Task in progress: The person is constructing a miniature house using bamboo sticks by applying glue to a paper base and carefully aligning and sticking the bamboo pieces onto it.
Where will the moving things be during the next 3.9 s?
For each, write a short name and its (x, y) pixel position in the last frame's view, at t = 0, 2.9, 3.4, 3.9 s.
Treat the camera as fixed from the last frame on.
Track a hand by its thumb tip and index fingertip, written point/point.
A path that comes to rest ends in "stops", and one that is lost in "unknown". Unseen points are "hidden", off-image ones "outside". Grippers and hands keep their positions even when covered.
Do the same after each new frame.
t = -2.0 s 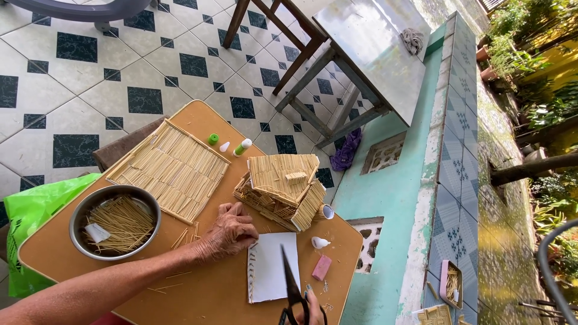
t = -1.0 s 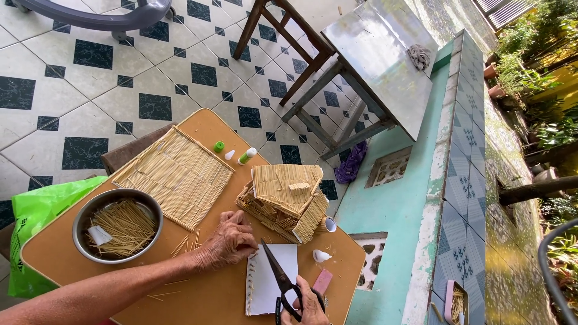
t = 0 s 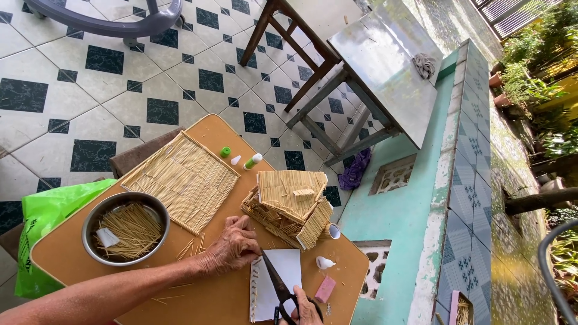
black scissors: (284, 292) hidden outside hidden
left hand: (261, 256)/(259, 258) (256, 253)/(260, 252) (248, 252)/(259, 245) (247, 252)/(258, 248)

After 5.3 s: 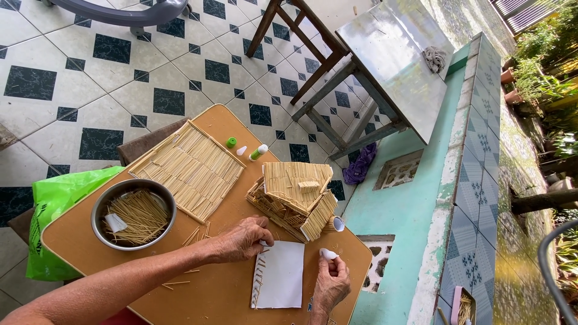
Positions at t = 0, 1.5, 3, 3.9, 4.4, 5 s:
small white glue bottle: (328, 255) (305, 259) (294, 253) (286, 248) stops
left hand: (258, 245)/(270, 249) (262, 244)/(272, 249) (268, 242)/(269, 246) (268, 242)/(266, 247) (269, 243)/(275, 249) (273, 246)/(272, 249)
right hand: (322, 254)/(331, 257) (296, 262)/(304, 256) (291, 261)/(299, 254) (288, 255)/(282, 246) (284, 254)/(279, 244) (285, 255)/(277, 247)

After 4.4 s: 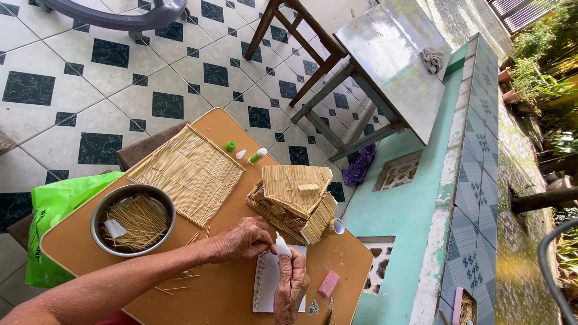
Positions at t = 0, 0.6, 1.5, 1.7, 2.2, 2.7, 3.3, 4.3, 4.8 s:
small white glue bottle: (283, 248) (284, 251) (280, 264) stops
right hand: (285, 256)/(279, 247) (285, 258)/(278, 250) (286, 269)/(286, 262) stops

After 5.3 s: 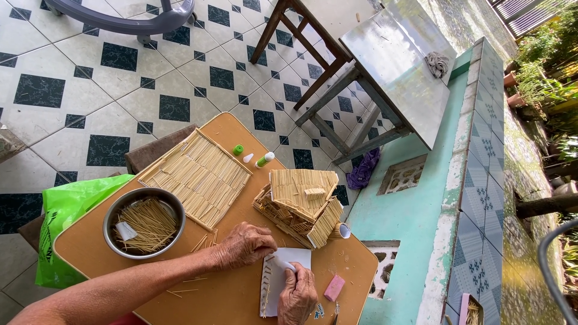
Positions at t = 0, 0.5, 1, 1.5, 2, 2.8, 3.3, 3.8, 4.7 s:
small white glue bottle: (285, 265) (288, 266) (297, 268) (310, 273) (315, 277) (330, 298) (293, 313) outside (259, 222)
left hand: (276, 248)/(273, 250) (276, 247)/(274, 251) (277, 247)/(273, 250) (273, 248)/(274, 251) (271, 246)/(275, 249) (265, 244)/(275, 248) outside outside (257, 224)/(255, 220)
right hand: (289, 269)/(292, 264) (292, 270)/(294, 265) (302, 274)/(301, 269) (312, 281)/(315, 275) (318, 286)/(316, 279) (327, 308)/(333, 299) unknown

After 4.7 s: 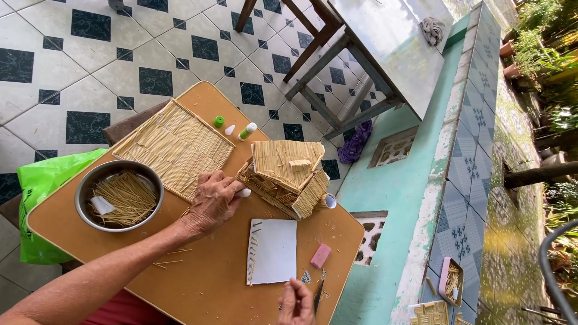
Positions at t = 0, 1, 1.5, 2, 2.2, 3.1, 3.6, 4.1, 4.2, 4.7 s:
white paper with glued bamboo sticks: (272, 252) (273, 251) (267, 250) (266, 252) (268, 254) (285, 272) (285, 266) (273, 269) (271, 270) (262, 269)
left hand: (242, 196)/(239, 192) (228, 277)/(240, 249) (217, 283)/(241, 254) (219, 285)/(240, 260) (223, 276)/(243, 252) (266, 271)/(268, 260) (272, 257)/(271, 248) (256, 240)/(263, 241) (253, 238)/(262, 241) (234, 233)/(251, 234)
right hand: (287, 288)/(290, 280) (283, 248)/(300, 240) (286, 247)/(298, 239) (293, 246)/(292, 245) (295, 249)/(297, 245) (303, 257)/(294, 257) (301, 256)/(285, 250) (303, 278)/(302, 279) (303, 282)/(302, 283) (290, 286)/(289, 286)

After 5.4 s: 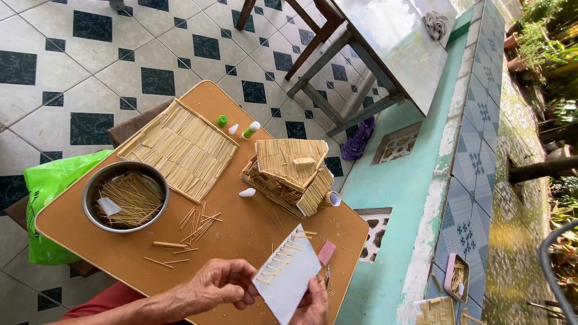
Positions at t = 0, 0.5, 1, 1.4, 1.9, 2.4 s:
white paper with glued bamboo sticks: (287, 274) (317, 268) (342, 272) (343, 264) (342, 255) (331, 250)
left hand: (239, 294)/(259, 285) (278, 309)/(296, 311) (317, 316)/(335, 318) (332, 309)/(347, 310) (334, 294)/(345, 300) (307, 281)/(319, 281)
right hand: (313, 280)/(313, 271) (336, 247)/(328, 237) (349, 238)/(340, 229) (345, 230)/(336, 222) (344, 222)/(335, 215) (345, 235)/(336, 228)

